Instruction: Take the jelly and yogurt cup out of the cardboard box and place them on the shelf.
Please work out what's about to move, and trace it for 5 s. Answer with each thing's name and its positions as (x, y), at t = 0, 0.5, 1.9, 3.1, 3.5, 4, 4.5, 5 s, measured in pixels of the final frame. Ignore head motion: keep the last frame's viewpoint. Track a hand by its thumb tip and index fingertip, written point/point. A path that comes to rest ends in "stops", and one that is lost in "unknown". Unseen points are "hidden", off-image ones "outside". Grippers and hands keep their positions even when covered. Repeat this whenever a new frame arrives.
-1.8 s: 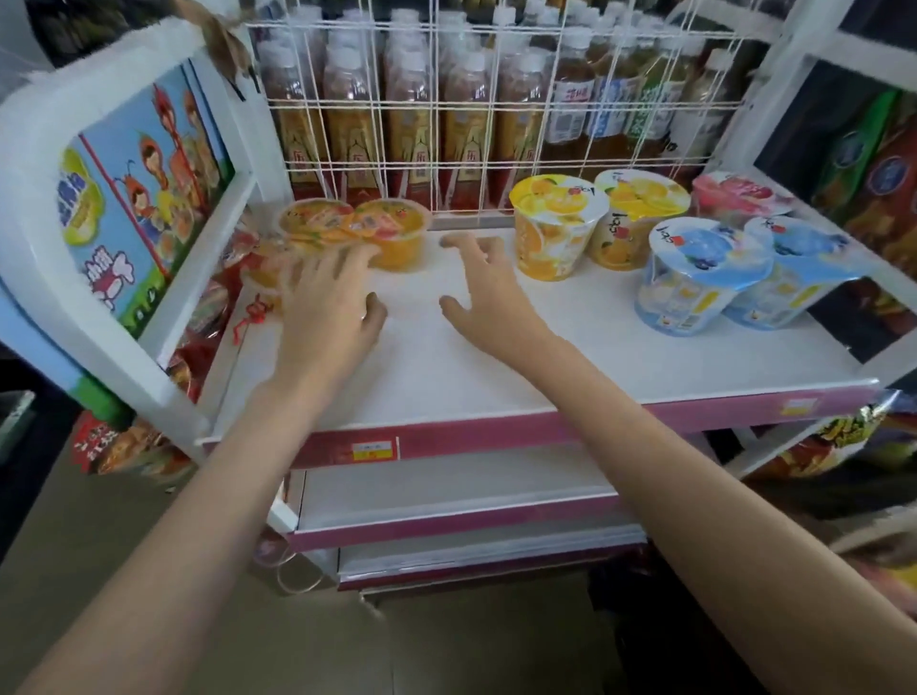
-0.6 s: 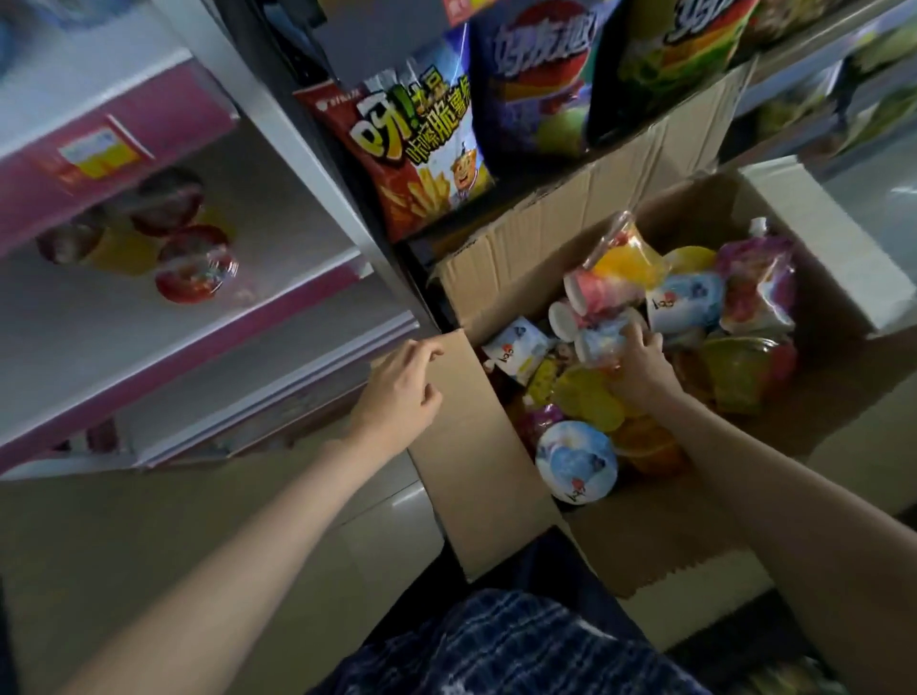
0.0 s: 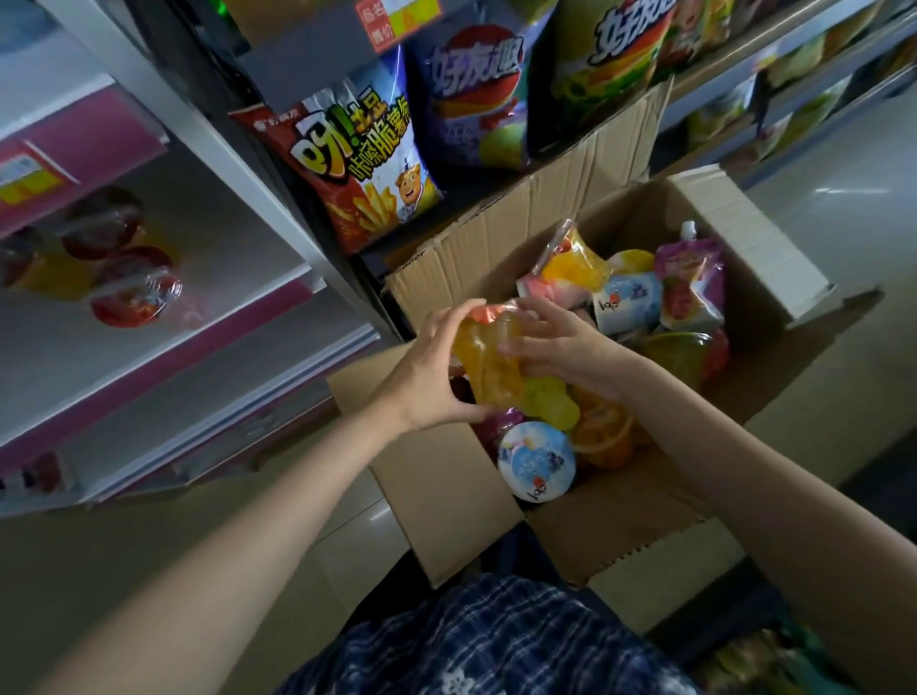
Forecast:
tall orange jelly cup with red lid: (490, 355) (378, 375) outside outside stops
tall green jelly cup: (549, 403) (533, 391) (45, 346) (67, 329) stops
blue yogurt cup: (563, 342) (563, 342) (563, 342) (563, 342) (563, 342) (558, 340) (568, 346) (504, 334)
left hand: (503, 408)/(481, 297) (409, 418)/(361, 329) outside (225, 418)/(222, 382) (450, 386)/(458, 346) (443, 378)/(444, 340) (557, 403)/(534, 308) (518, 362)/(468, 306)
right hand: (498, 346)/(499, 310) (526, 400)/(530, 364) (84, 382)/(27, 341) (425, 384)/(438, 334) (568, 375)/(598, 341) (540, 360)/(585, 322) (593, 372)/(585, 300) (596, 310)/(603, 253)

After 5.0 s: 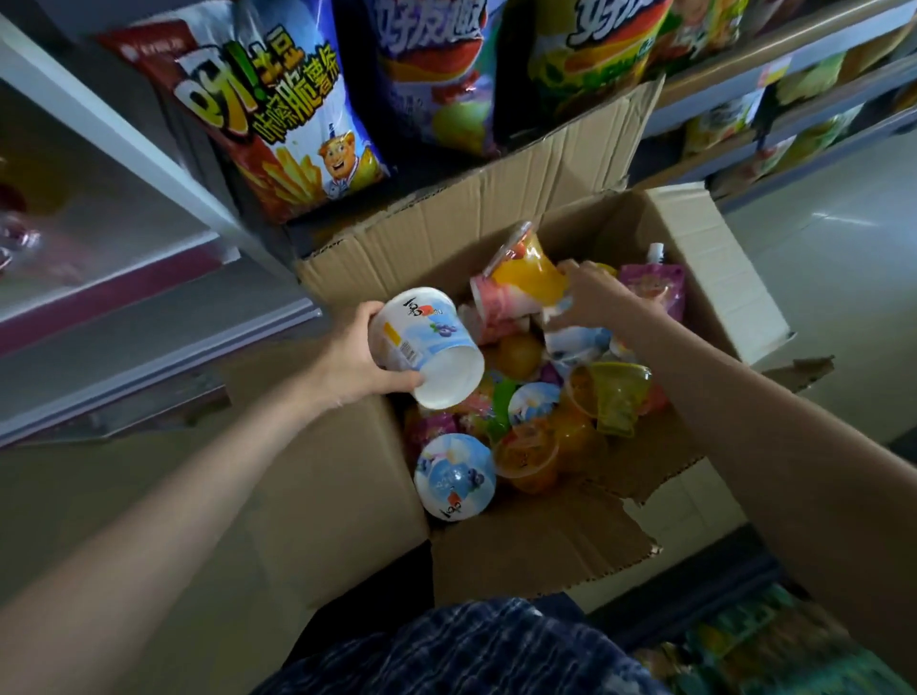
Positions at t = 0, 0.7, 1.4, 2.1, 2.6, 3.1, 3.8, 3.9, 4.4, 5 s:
blue yogurt cup: (427, 345) (430, 353) outside outside outside outside stops
blue yogurt cup: (566, 331) (538, 350) outside hidden hidden hidden hidden hidden hidden hidden
orange jelly bowl: (527, 457) (527, 457) (527, 457) hidden hidden hidden (527, 458) (527, 453) (459, 384) (420, 400)
left hand: (432, 383)/(394, 306) (430, 391)/(395, 315) outside unknown
right hand: (542, 327)/(562, 264) (549, 381)/(540, 292) outside unknown

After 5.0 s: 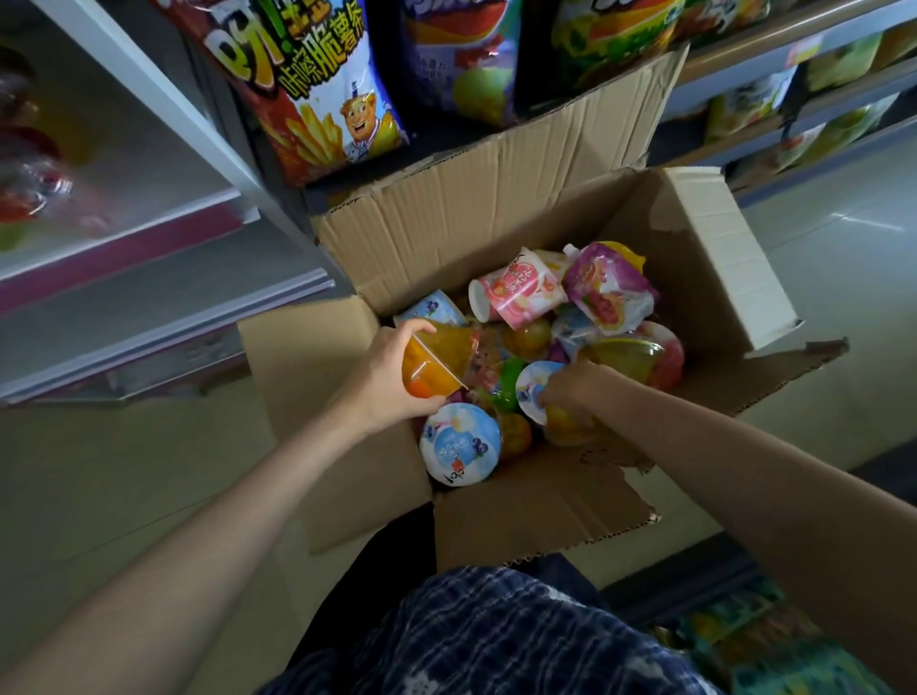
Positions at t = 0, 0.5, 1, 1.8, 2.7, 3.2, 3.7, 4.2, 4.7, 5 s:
orange jelly bowl: (430, 365) (349, 349) outside outside hidden hidden hidden hidden hidden hidden
orange jelly bowl: (570, 421) (479, 301) hidden outside outside stops
tall orange jelly cup with red lid: (433, 348) (433, 348) (433, 348) (433, 348) (433, 348) (433, 348) (437, 341) (482, 359) (445, 336) (405, 310)
tall green jelly cup: (622, 358) (622, 358) (622, 358) (622, 358) (622, 358) (622, 358) (622, 358) (618, 365) (614, 373) (546, 361)
left hand: (447, 400)/(434, 329) (384, 373)/(343, 303) outside outside outside (342, 326)/(350, 281) (328, 342)/(333, 315) (475, 389)/(486, 327) (451, 368)/(427, 323) (414, 334)/(405, 337)
right hand: (549, 411)/(559, 387) (462, 307)/(483, 255) outside outside outside (481, 336)/(512, 288) (438, 367)/(456, 314) (495, 379)/(492, 315) (596, 347)/(641, 318) (520, 342)/(565, 302)

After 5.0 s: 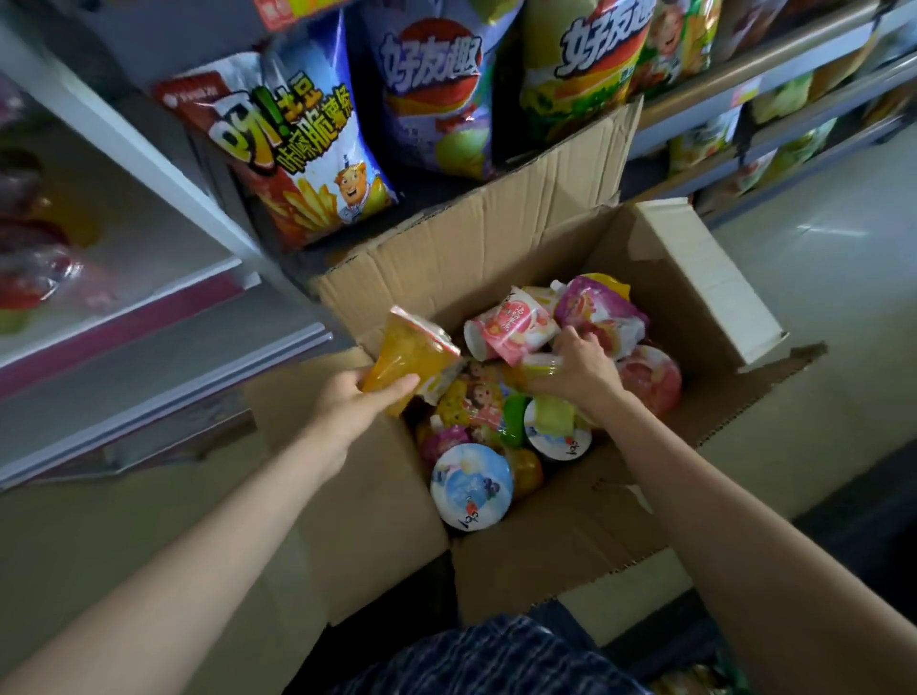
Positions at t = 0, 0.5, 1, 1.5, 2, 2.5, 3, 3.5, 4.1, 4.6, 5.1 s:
tall orange jelly cup with red lid: (408, 358) outside outside outside outside outside outside outside hidden hidden hidden
tall green jelly cup: (549, 394) outside hidden outside outside outside outside outside hidden hidden hidden
pink yogurt cup: (517, 325) (517, 325) (517, 325) (517, 325) (517, 325) (517, 325) (517, 325) (517, 325) (517, 325) (508, 314) (427, 390)
left hand: (418, 380)/(409, 384) outside outside outside outside outside outside outside (378, 401)/(369, 352) (381, 399)/(368, 348) (430, 426)/(379, 345)
right hand: (520, 378)/(559, 335) (31, 422)/(82, 332) outside outside outside outside outside outside (529, 375)/(580, 311) (504, 339)/(527, 277) (456, 414)/(436, 339)

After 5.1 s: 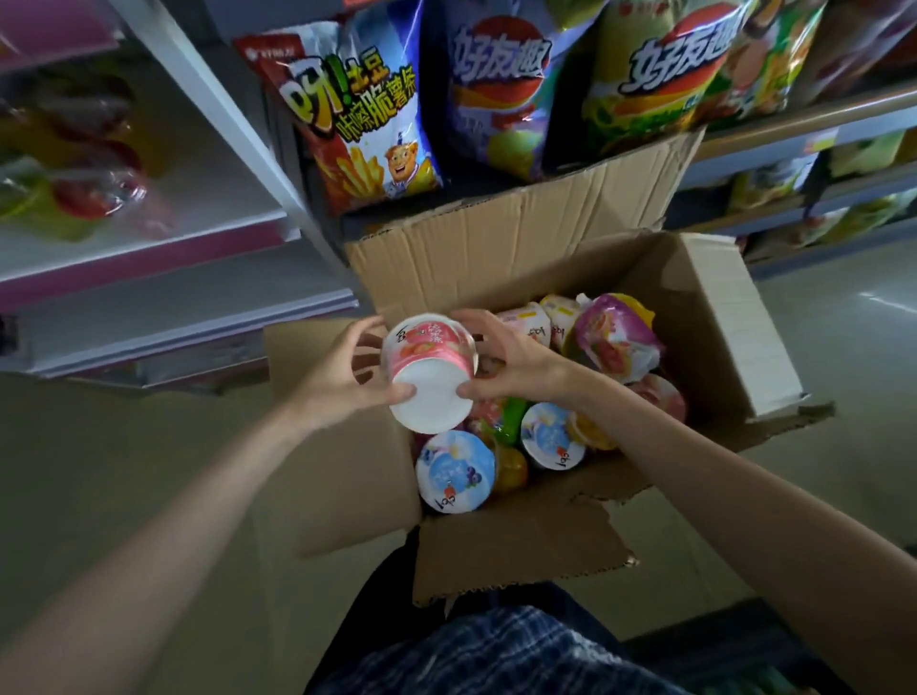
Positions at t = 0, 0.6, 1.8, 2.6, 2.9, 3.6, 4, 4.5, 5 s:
pink yogurt cup: (430, 370) (347, 411) hidden outside outside hidden hidden hidden hidden
blue yogurt cup: (456, 471) (458, 472) outside outside outside hidden hidden hidden hidden
blue yogurt cup: (440, 352) (440, 352) (440, 352) (440, 352) (440, 352) (440, 352) (431, 349) (463, 358) (414, 329)
pink yogurt cup: (524, 324) (524, 324) (524, 324) (524, 324) (524, 324) (524, 324) (524, 324) (524, 324) (508, 334)
left hand: (421, 400)/(394, 318) (354, 427)/(302, 351) unknown
right hand: (451, 397)/(449, 324) (433, 504)/(426, 435) unknown

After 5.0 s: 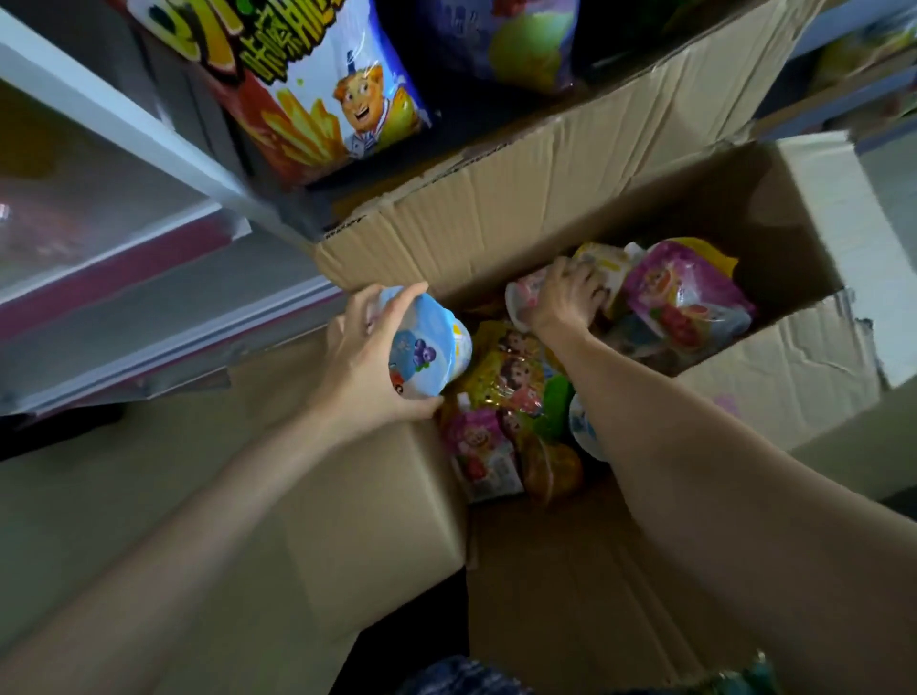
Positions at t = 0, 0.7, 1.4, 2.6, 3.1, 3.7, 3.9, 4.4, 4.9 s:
blue yogurt cup: (421, 342) (38, 412) hidden hidden hidden hidden hidden hidden hidden
pink yogurt cup: (536, 298) (340, 308) hidden hidden hidden hidden hidden hidden hidden
orange jelly bowl: (662, 405) (662, 405) (662, 405) (662, 405) (662, 405) (654, 412) (651, 414) (645, 420) (495, 394)
left hand: (441, 399)/(424, 281) (111, 503)/(39, 277) unknown
right hand: (522, 309)/(564, 260) (293, 401)/(284, 239) unknown

